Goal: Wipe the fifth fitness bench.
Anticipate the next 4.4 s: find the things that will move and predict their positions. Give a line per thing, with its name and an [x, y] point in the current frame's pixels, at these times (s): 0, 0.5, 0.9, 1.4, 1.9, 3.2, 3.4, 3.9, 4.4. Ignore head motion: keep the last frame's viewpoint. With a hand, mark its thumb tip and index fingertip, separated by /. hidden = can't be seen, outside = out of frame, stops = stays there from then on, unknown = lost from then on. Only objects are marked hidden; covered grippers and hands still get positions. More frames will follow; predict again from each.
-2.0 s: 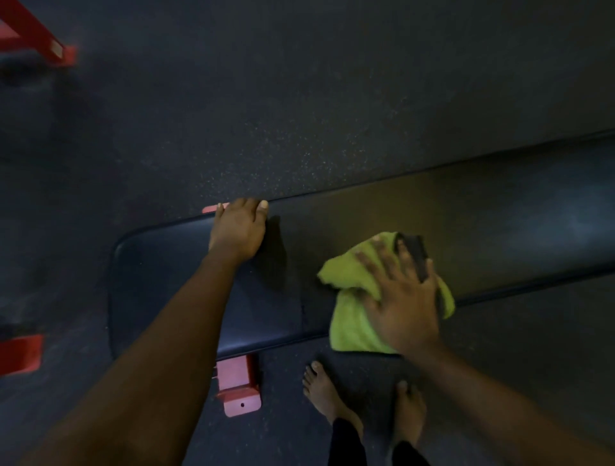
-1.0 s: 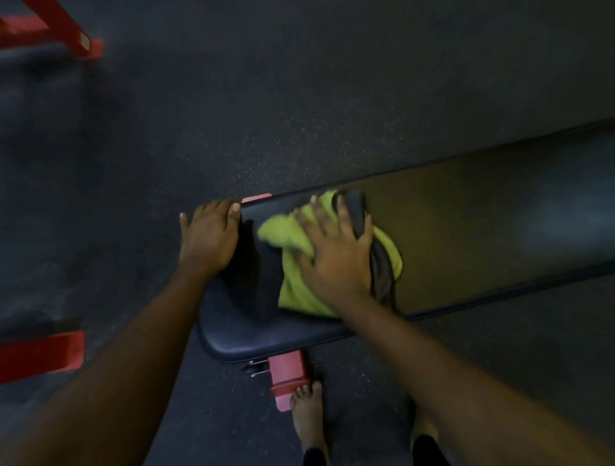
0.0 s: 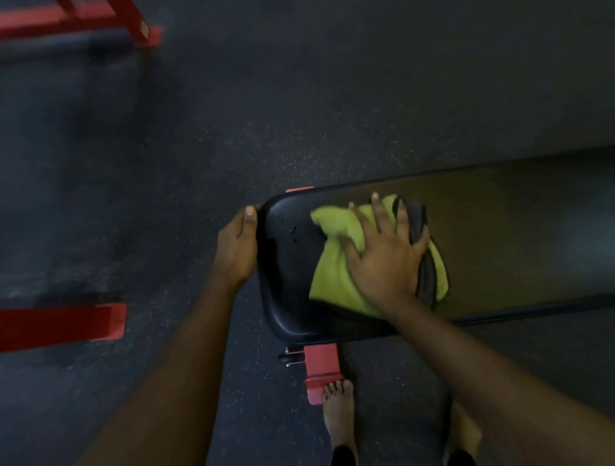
green and gray microfiber towel: [375, 257] [312, 302] [293, 292] [282, 233] [275, 237] [551, 171] [491, 183] outside outside
left hand: [250, 207]/[270, 211] [193, 292]/[212, 283] [199, 344]/[208, 327] [197, 337]/[203, 322] [212, 285]/[215, 277] [430, 144]/[423, 178] [437, 147]/[420, 176] [566, 126]/[536, 164] outside/[589, 160]
right hand: [343, 236]/[355, 208] [281, 325]/[266, 291] [264, 324]/[250, 293] [239, 243]/[257, 219] [237, 254]/[255, 228] [513, 146]/[521, 157] [457, 161]/[465, 162] outside outside

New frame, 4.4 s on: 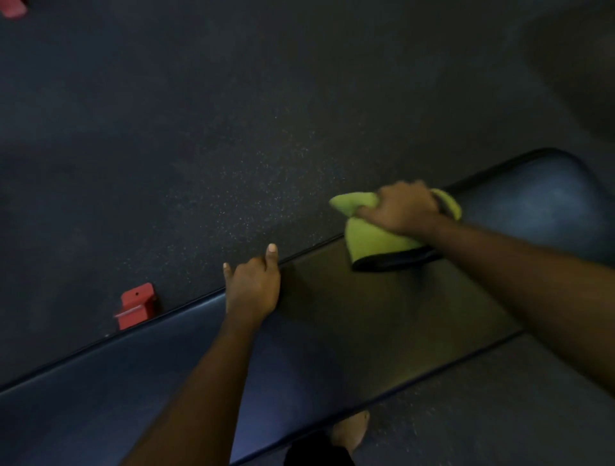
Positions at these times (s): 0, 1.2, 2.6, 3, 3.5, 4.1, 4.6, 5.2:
green and gray microfiber towel: [389, 231] [511, 178] [563, 295] [566, 291] [463, 348] [375, 400] [453, 319] [394, 391]
left hand: [271, 244]/[274, 273] [479, 167]/[456, 189] [512, 195]/[455, 185] [493, 210]/[462, 175] [466, 215]/[445, 185] [370, 246]/[353, 222] [283, 261]/[277, 258] [225, 291]/[233, 283]
right hand: [353, 210]/[385, 204] [488, 149]/[508, 155] [607, 276]/[602, 283] outside [502, 326]/[542, 339] [408, 377]/[443, 380] [432, 278]/[463, 263] [391, 370]/[435, 361]

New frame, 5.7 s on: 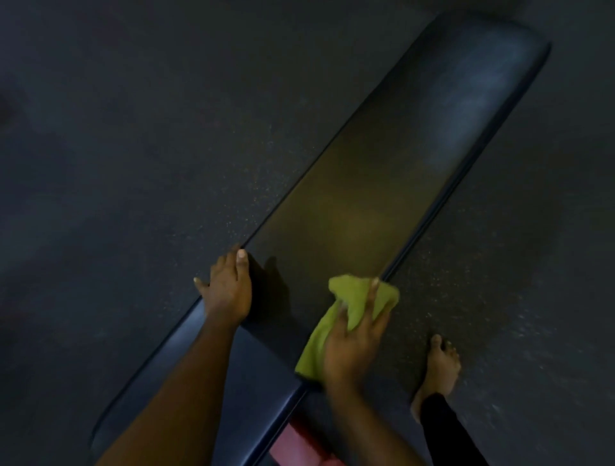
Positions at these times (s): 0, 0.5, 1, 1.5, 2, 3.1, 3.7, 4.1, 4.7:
green and gray microfiber towel: [342, 322] [296, 260] [331, 344] [235, 460] outside [142, 431] outside outside hidden
left hand: [237, 253]/[234, 251] [165, 330]/[175, 317] [142, 364]/[149, 350] [91, 428]/[106, 400] outside/[79, 440] outside outside outside unknown
right hand: [341, 299]/[373, 281] [253, 269]/[253, 240] [316, 328]/[344, 299] [227, 444]/[260, 417] outside outside/[89, 445] outside unknown

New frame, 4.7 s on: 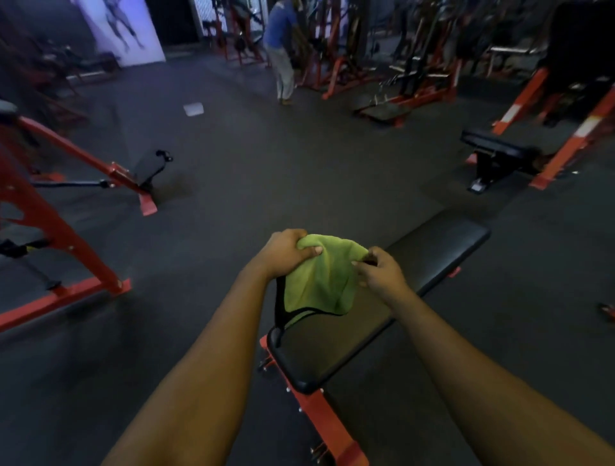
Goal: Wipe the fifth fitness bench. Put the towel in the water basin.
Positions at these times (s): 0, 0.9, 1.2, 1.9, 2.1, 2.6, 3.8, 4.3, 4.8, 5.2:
green and gray microfiber towel: [320, 277] outside outside hidden hidden hidden hidden hidden hidden hidden
left hand: [322, 248]/[307, 253] outside/[583, 280] outside unknown
right hand: [350, 262]/[358, 263] outside outside unknown

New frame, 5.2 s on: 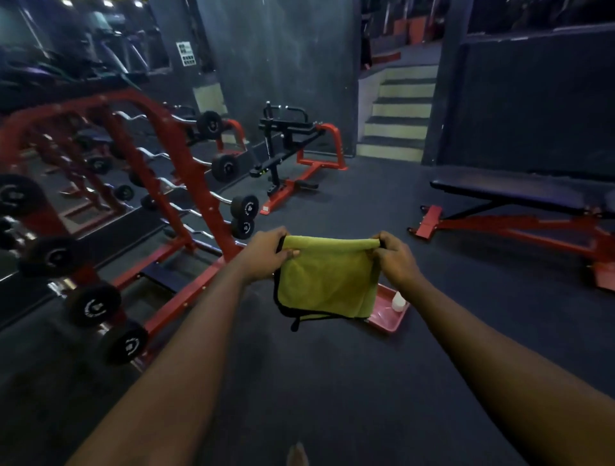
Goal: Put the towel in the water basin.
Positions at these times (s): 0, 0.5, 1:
green and gray microfiber towel: [327, 277] [338, 218] [356, 246]
left hand: [297, 253]/[287, 249] [320, 206]/[315, 203] [341, 240]/[340, 238]
right hand: [377, 256]/[369, 252] [367, 218]/[363, 214] [373, 253]/[372, 247]

